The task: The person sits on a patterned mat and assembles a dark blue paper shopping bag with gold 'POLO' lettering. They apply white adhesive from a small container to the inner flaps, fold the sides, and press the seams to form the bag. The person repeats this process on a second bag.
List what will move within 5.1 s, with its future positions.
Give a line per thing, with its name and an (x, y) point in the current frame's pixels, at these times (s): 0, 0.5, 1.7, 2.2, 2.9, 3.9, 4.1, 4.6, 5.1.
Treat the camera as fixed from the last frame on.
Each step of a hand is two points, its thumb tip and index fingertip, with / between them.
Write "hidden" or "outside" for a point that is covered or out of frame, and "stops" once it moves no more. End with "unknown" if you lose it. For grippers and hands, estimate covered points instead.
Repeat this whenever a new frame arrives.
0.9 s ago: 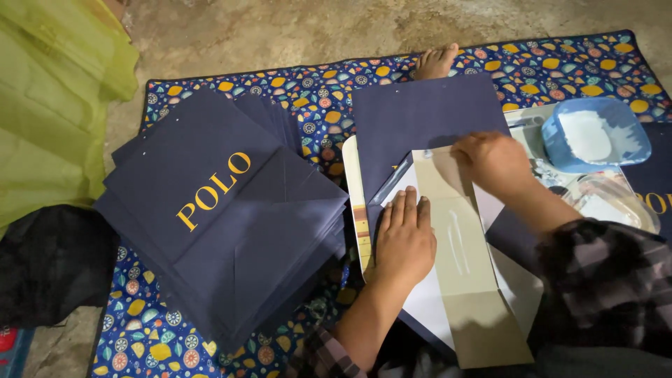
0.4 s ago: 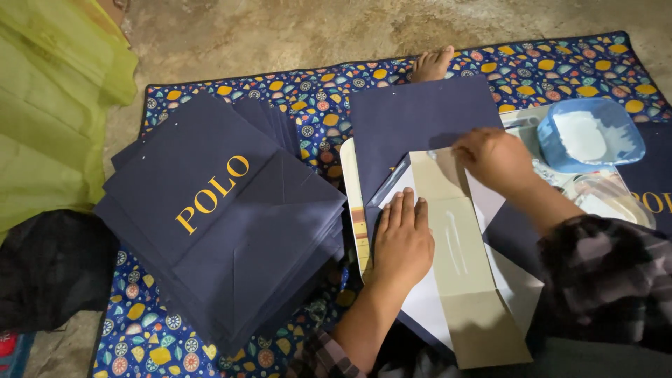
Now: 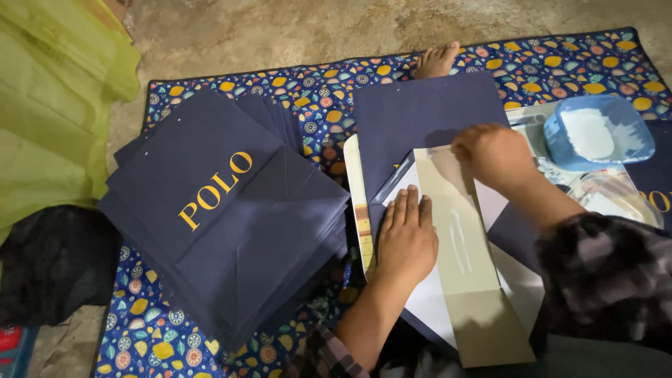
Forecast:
small glue applicator stick: (441, 148) (384, 196) (408, 165) (409, 166) (393, 181) (387, 195) (399, 180) (438, 141) (432, 150)
left hand: (433, 228)/(425, 197) (428, 224)/(424, 209) (432, 223)/(424, 197) (431, 224)/(424, 196) (431, 225)/(424, 203) (429, 227)/(423, 212) (431, 224)/(425, 201) stops
right hand: (456, 152)/(460, 143) (396, 192)/(401, 191) (424, 164)/(428, 155) (423, 161)/(425, 157) (405, 177)/(408, 175) (402, 191)/(406, 190) (412, 177)/(413, 173) (457, 139)/(458, 134) (446, 148)/(447, 142)

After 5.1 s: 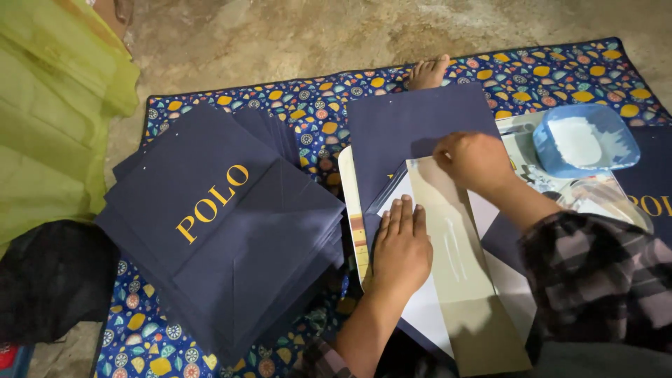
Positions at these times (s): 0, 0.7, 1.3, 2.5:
small glue applicator stick: (425, 160) (482, 165) (489, 172) (465, 156)
right hand: (439, 158)/(440, 152) (495, 157)/(499, 164) (502, 174)/(511, 174) (474, 150)/(486, 152)

